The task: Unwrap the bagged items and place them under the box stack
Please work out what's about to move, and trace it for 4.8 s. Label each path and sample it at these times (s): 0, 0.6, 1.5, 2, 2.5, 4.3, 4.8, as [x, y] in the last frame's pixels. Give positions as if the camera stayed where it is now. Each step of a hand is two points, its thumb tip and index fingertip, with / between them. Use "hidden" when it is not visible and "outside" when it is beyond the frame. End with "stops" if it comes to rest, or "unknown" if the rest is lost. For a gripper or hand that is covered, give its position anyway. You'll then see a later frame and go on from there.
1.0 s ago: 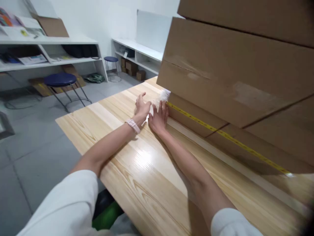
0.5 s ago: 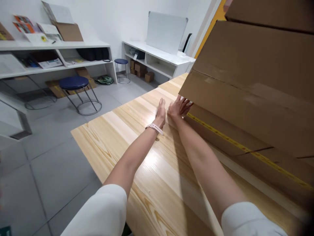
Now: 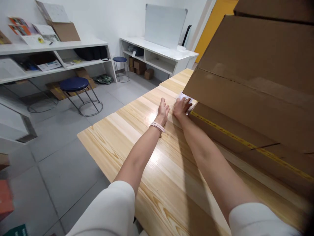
purple packet: [185, 99] [182, 125] outside outside outside stops
long clear plastic wrap: hidden hidden outside outside outside [266, 208] [261, 209]
clear plastic wrap sheet: [185, 99] [182, 125] [275, 235] outside outside stops
left hand: [163, 98]/[164, 98] [181, 124]/[178, 119] [264, 206]/[259, 206] outside/[271, 222] [234, 218]/[251, 217] [163, 123]/[157, 127] [222, 143]/[217, 132]
right hand: [176, 98]/[175, 102] [178, 142]/[175, 141] outside/[269, 229] outside outside/[259, 235] outside outside

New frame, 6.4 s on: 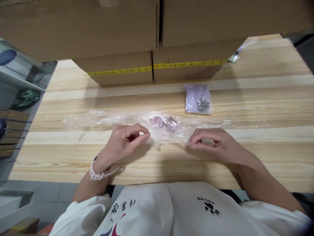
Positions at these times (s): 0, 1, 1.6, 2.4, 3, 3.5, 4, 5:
long clear plastic wrap: [164, 128] [162, 143] [160, 143] [155, 137] [155, 137] [155, 137] [154, 129] [192, 115]
small pink packet: [157, 122] [157, 122] [157, 122] [157, 125] [160, 122] [170, 138] [187, 153] hidden
small pink patterned packet: [171, 124] [171, 124] [171, 124] [179, 136] [185, 139] [178, 143] [194, 157] [187, 137]
left hand: [149, 135]/[148, 140] [160, 168]/[154, 170] [144, 119]/[143, 120] [156, 128]/[162, 116] [157, 119]/[162, 120] [173, 133]/[177, 137] [162, 131]/[162, 134] [154, 119]/[152, 109]
right hand: [191, 145]/[191, 149] [191, 117]/[187, 113] [194, 120]/[192, 123] [178, 140]/[172, 131] [180, 146]/[178, 133] [173, 145]/[174, 141] [198, 154]/[190, 148] [199, 136]/[186, 123]

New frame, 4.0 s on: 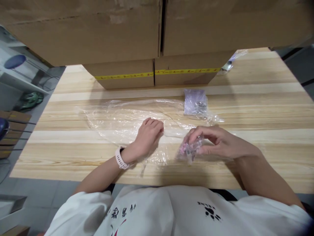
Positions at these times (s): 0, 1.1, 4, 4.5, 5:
purple packet: [195, 103] [195, 103] [195, 103] [195, 103] [187, 106]
long clear plastic wrap: [155, 128] [189, 112] hidden hidden hidden
small pink patterned packet: [191, 151] [185, 133] hidden hidden hidden
clear plastic wrap sheet: [196, 103] [196, 103] [196, 103] [196, 103] [185, 106]
left hand: [162, 132]/[162, 135] [155, 118]/[153, 109] [169, 133]/[170, 131] [167, 134]/[170, 130] [165, 129]/[165, 125]
right hand: [196, 151]/[188, 146] [196, 134]/[184, 123] unknown

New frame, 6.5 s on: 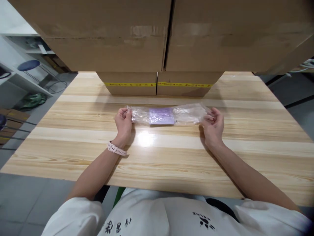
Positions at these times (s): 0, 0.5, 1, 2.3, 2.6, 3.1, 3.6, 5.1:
purple packet: [161, 116] [159, 117] [157, 128] [158, 128] [158, 131] [158, 129] [158, 124] [154, 114]
clear plastic wrap sheet: [169, 115] [165, 117] [169, 128] [161, 138] [164, 156] [164, 158] [162, 160] [162, 156]
small metallic item: hidden hidden [165, 128] [166, 128] [168, 128] [172, 129] [164, 139] [169, 139]
left hand: [131, 110]/[128, 111] [154, 125]/[154, 118] [146, 117]/[147, 117] [152, 133]/[154, 126] [150, 124]/[150, 122] [150, 136]/[156, 127] [150, 117]/[151, 117] [143, 111]/[142, 121]
right hand: [201, 119]/[210, 110] [185, 122]/[183, 123] [194, 119]/[192, 113] [182, 133]/[175, 132] [187, 126]/[184, 123] [178, 139]/[173, 133] [184, 125]/[183, 126] [167, 143]/[163, 138]

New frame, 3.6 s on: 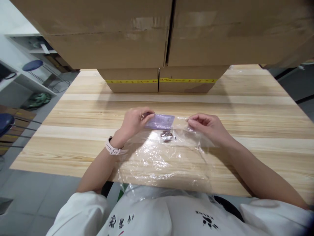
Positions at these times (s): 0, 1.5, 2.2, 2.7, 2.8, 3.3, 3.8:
purple packet: [160, 121] [156, 111] [166, 137] [189, 114] [191, 114] [171, 152] [164, 161]
clear plastic wrap sheet: [164, 157] [165, 153] [165, 153] [167, 150] [166, 149] [155, 136] [164, 145]
small metallic item: [167, 136] [171, 136] [172, 135] [200, 113] [202, 115] [181, 145] [171, 155]
left hand: [152, 115]/[153, 114] [145, 109]/[144, 118] [165, 129]/[157, 137] [165, 162]/[172, 136] [163, 149]/[168, 142] [163, 124]/[160, 125] [174, 139]/[167, 129]
right hand: [187, 122]/[186, 123] [170, 140]/[166, 136] [172, 138]/[172, 118] [201, 116]/[202, 104] [202, 118]/[201, 106] [183, 148]/[175, 122] [175, 156]/[170, 147]

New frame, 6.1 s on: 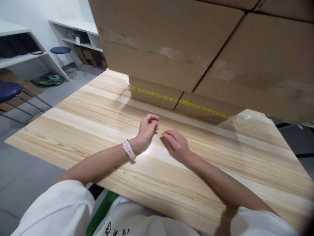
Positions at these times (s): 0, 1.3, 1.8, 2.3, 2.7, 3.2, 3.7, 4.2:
red and white box in plastic wrap: hidden hidden [130, 90] [138, 122] [168, 134] [168, 138] [171, 142] [173, 145]
second red and white box in plastic wrap: hidden hidden [130, 87] [140, 117] [179, 127] stops

